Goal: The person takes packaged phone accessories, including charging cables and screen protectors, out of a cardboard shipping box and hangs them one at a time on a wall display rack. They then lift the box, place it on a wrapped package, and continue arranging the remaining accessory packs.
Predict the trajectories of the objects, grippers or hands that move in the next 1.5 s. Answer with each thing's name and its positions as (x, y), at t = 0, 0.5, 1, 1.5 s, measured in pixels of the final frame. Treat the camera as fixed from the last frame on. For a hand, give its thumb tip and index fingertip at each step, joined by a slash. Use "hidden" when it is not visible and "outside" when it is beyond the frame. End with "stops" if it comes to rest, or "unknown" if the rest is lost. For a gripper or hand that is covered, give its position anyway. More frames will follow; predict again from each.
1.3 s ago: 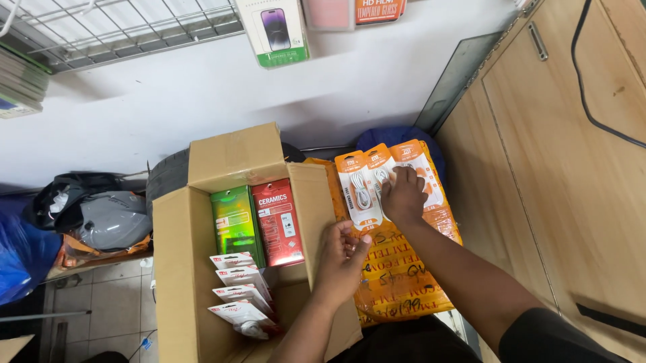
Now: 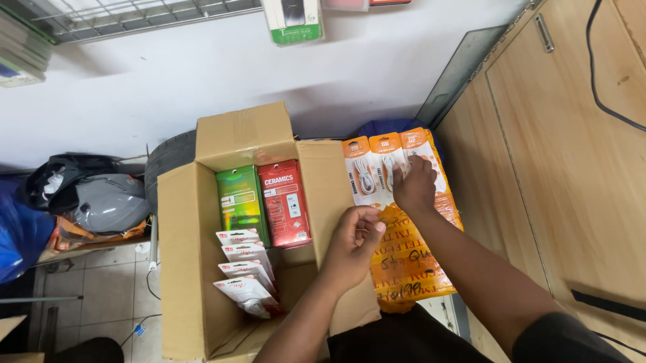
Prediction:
white and red accessory pack: (248, 297) (250, 292) (273, 301) (330, 273)
left hand: (382, 227)/(375, 215) (233, 278)/(236, 271) (257, 313)/(263, 287) (335, 322)/(340, 271)
right hand: (395, 169)/(411, 158) (353, 239)/(359, 225) (292, 354)/(291, 305) (348, 286)/(345, 257)

